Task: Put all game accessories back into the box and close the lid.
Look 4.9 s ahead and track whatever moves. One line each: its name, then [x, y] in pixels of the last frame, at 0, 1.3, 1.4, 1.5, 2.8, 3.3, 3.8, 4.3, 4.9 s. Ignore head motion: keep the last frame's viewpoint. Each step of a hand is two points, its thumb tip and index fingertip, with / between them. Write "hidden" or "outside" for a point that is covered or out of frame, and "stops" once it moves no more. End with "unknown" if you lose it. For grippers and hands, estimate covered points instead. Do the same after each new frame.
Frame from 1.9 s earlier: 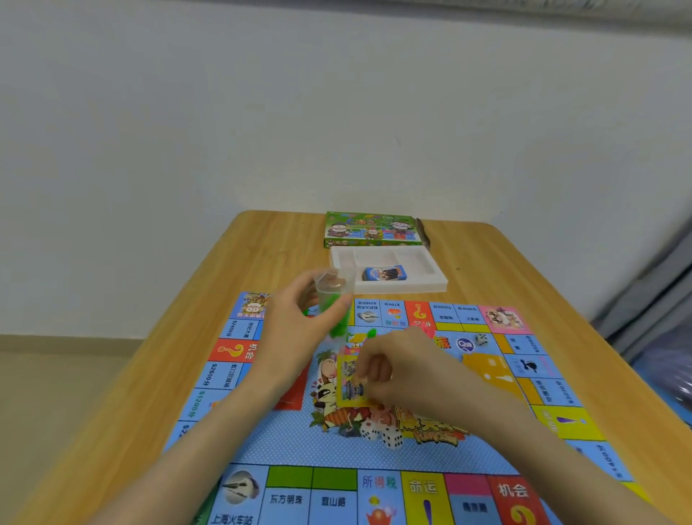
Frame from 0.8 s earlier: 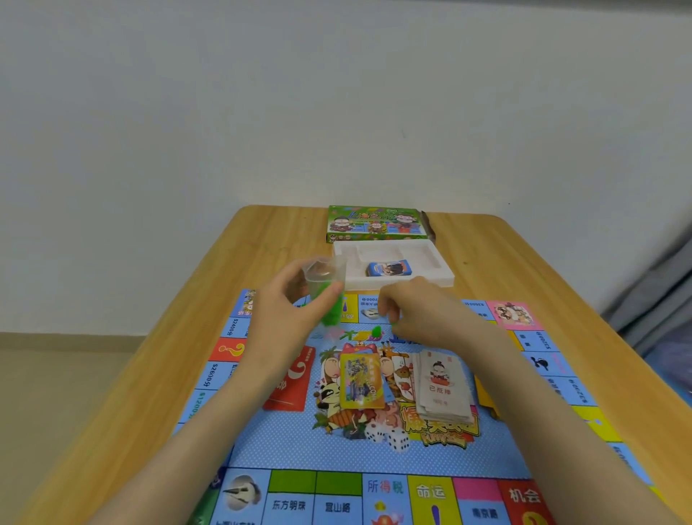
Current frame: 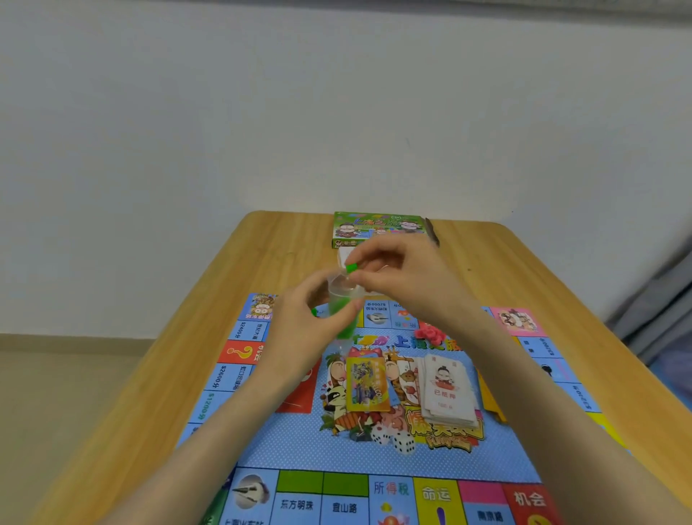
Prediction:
small clear zip bag: [345, 308] [294, 278] [310, 287] [333, 299] [344, 319] stops
green toy house: hidden [330, 323] [345, 326] [358, 329] hidden hidden hidden hidden hidden
left hand: [362, 299]/[357, 271] [303, 258]/[293, 234] [321, 269]/[314, 244] [342, 287]/[339, 258] [356, 317]/[352, 286] stops
right hand: [350, 276]/[344, 265] [329, 328]/[323, 320] [344, 334]/[340, 322] [358, 332]/[355, 328] [410, 311]/[411, 298] [417, 335]/[414, 331] [413, 342]/[414, 331] [416, 338]/[416, 327] [425, 340]/[430, 337]

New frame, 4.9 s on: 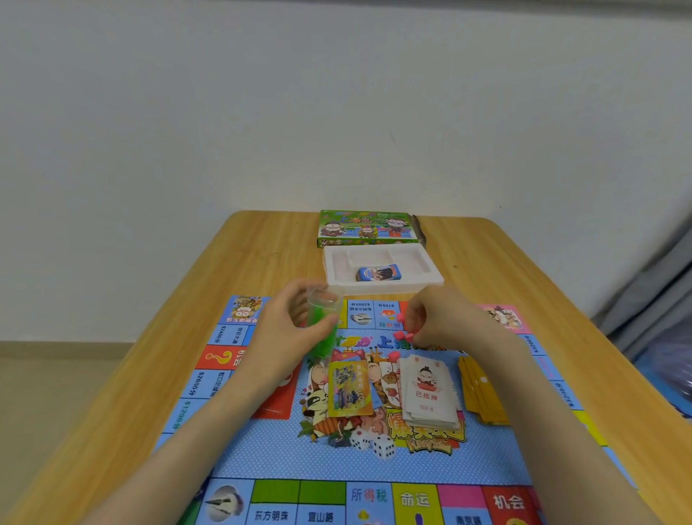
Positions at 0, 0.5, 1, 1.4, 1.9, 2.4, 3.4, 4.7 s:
small clear zip bag: [322, 323] [326, 324] [321, 325] [323, 313] [324, 318] [326, 320] [327, 322] [337, 331]
bunch of pink toy houses: [408, 336] [362, 275] [329, 292] [327, 300] [328, 305] [329, 307] [328, 306] [333, 316]
pink toy house: [398, 336] [398, 336] [398, 336] [398, 336] [399, 323] [367, 276] hidden hidden
pink toy house: [394, 356] [394, 356] [394, 356] [394, 356] [394, 356] [394, 356] [376, 348] hidden
left hand: [337, 317]/[333, 287] [341, 320]/[337, 289] [337, 315]/[335, 289] [337, 303]/[332, 276] [339, 311]/[332, 282] [340, 313]/[334, 284] [342, 315]/[332, 285] [330, 302]/[337, 292]
right hand: [409, 340]/[413, 336] [358, 285]/[359, 276] [326, 289]/[317, 277] [395, 250]/[385, 250] [390, 334]/[385, 322] [366, 287]/[365, 283] [376, 336]/[368, 341] [337, 294]/[336, 297]

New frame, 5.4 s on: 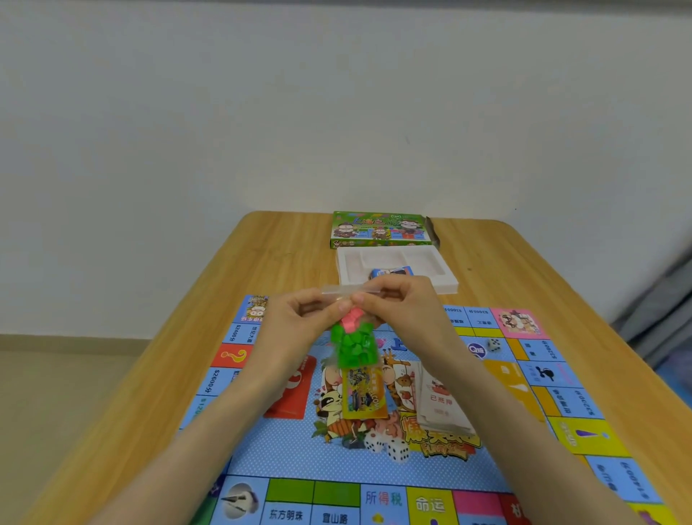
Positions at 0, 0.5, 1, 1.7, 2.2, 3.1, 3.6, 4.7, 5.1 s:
small clear zip bag: [355, 330] [348, 321] [344, 326] [341, 341] [345, 328] [359, 315] [348, 275] [380, 256] [367, 257]
bunch of pink toy houses: [353, 319] [347, 314] [343, 320] [340, 332] [348, 326] [358, 315] [345, 268] [371, 252] [367, 258]
left hand: [349, 303]/[355, 297] [328, 283]/[340, 279] [327, 287]/[333, 288] [340, 299]/[346, 298] [341, 294]/[349, 292] [340, 294]/[348, 297] [333, 287]/[337, 289] [340, 299]/[355, 299] [337, 300]/[354, 297]
right hand: [352, 295]/[350, 298] [362, 286]/[353, 289] [357, 292]/[352, 304] [342, 300]/[343, 307] [343, 296]/[344, 304] [379, 272]/[384, 285] [367, 288]/[377, 273] [397, 255]/[383, 238] [370, 267]/[368, 254]

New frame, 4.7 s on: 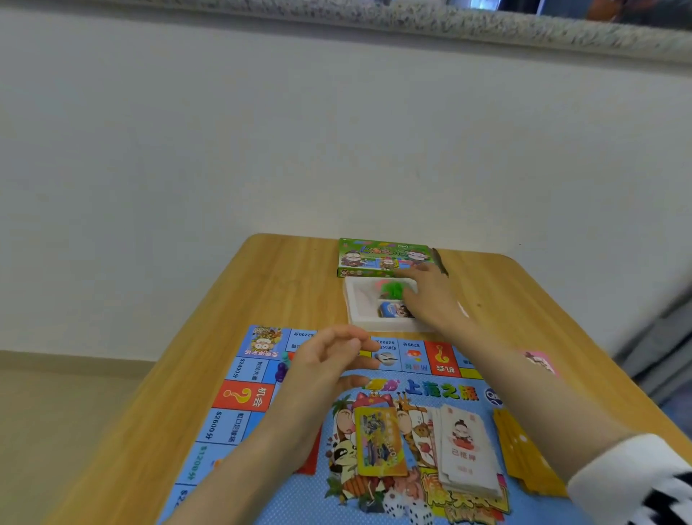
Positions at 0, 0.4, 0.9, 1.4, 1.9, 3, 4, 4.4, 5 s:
white die: hidden hidden hidden hidden [518, 361] [371, 307] [367, 313] stops
pink pawn: hidden hidden hidden hidden hidden [299, 360] [299, 360] [298, 359] [377, 311]
left hand: [358, 339]/[374, 339] [354, 339]/[372, 337] [354, 342]/[373, 341] [337, 331]/[355, 329] [320, 322]/[334, 315] [275, 317]/[283, 316] [300, 337]/[296, 335] [303, 371]/[295, 347] [304, 371]/[294, 345]
right hand: [407, 288]/[394, 269] [380, 300]/[377, 285] [367, 304]/[376, 292] [373, 287]/[373, 299] [481, 378]/[457, 358] [377, 307]/[369, 301] [330, 316]/[322, 304] [295, 358]/[291, 354] [376, 311]/[374, 309]

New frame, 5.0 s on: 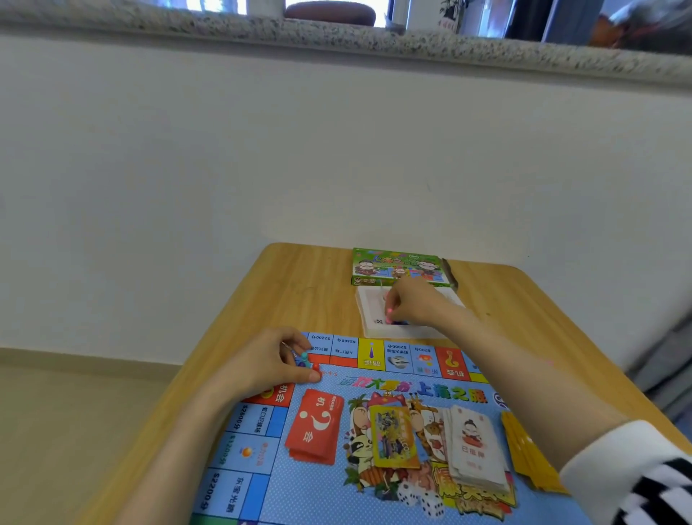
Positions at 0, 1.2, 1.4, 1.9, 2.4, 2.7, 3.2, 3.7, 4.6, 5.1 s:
red pawn: [316, 369] [316, 369] [316, 369] [355, 312] [373, 309] [377, 317] hidden hidden [378, 315] [378, 315]
light blue pawn: [303, 358] [303, 358] [304, 360] [304, 357] [303, 358] [304, 358] [302, 357] [326, 317] [385, 317] [385, 318]
dark blue pawn: [301, 364] [301, 363] [302, 366] [302, 366] [302, 367] [302, 366] [300, 366] [302, 365] [301, 364] [342, 325]
left hand: [322, 371]/[313, 347] [319, 372]/[312, 348] [315, 377]/[309, 352] [313, 377]/[311, 353] [313, 377]/[310, 355] [313, 378]/[310, 354] [312, 377]/[308, 353] [316, 377]/[299, 346] [310, 372]/[301, 363] [319, 353]/[314, 348]
right hand: [388, 318]/[386, 315] [384, 290]/[374, 287] [333, 366]/[326, 347] [351, 312]/[349, 305] [375, 307]/[369, 307] [381, 307]/[369, 304] [348, 304]/[331, 302] [329, 313]/[321, 308] [389, 300]/[385, 306] [308, 347]/[314, 341]

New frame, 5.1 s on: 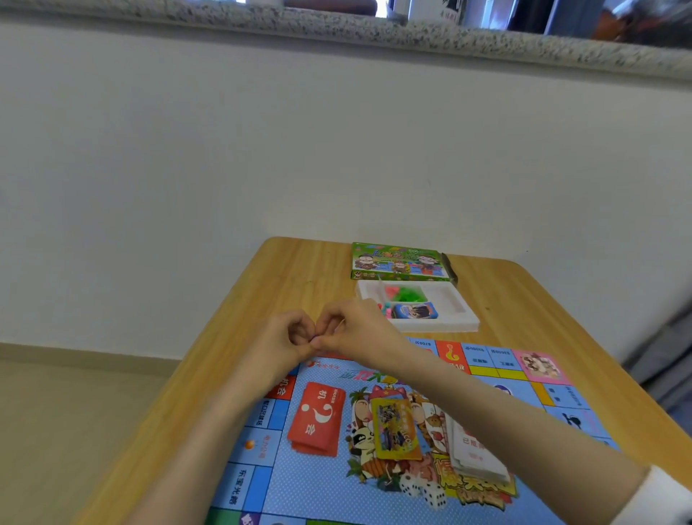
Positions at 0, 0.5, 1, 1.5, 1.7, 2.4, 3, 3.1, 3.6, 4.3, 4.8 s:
dark blue pawn: [343, 319] [377, 288] [375, 305] [380, 301] stops
stack of red chance cards: [317, 418] [317, 418] [317, 418] [317, 418] [318, 416] [345, 411] [419, 351] [422, 354] hidden hidden hidden
stack of yellow picture cards: [395, 429] [395, 429] [395, 429] [395, 429] [391, 428] [396, 418] [426, 395] [429, 398] [424, 394] [415, 388] hidden
stack of white cards: [477, 450] [477, 450] [477, 450] [477, 450] [477, 450] [477, 450] [477, 450] [477, 450] [477, 450] [473, 440] [448, 397]
left hand: [320, 347]/[316, 342] [327, 342]/[319, 321] [322, 339]/[315, 327] [323, 383]/[329, 365] [319, 422]/[333, 376] [351, 437]/[353, 379] [452, 354]/[461, 373] [451, 355]/[461, 369] [462, 392]/[463, 387] [439, 351]/[436, 364] [433, 345]/[479, 383]
right hand: [310, 341]/[315, 335] [380, 280]/[375, 279] [377, 290]/[369, 293] [379, 417]/[374, 390] [375, 445]/[373, 399] [394, 418]/[389, 371] [416, 390]/[414, 354] [416, 385]/[415, 329] [402, 440]/[386, 323] [462, 471]/[461, 417] [443, 392]/[438, 369]

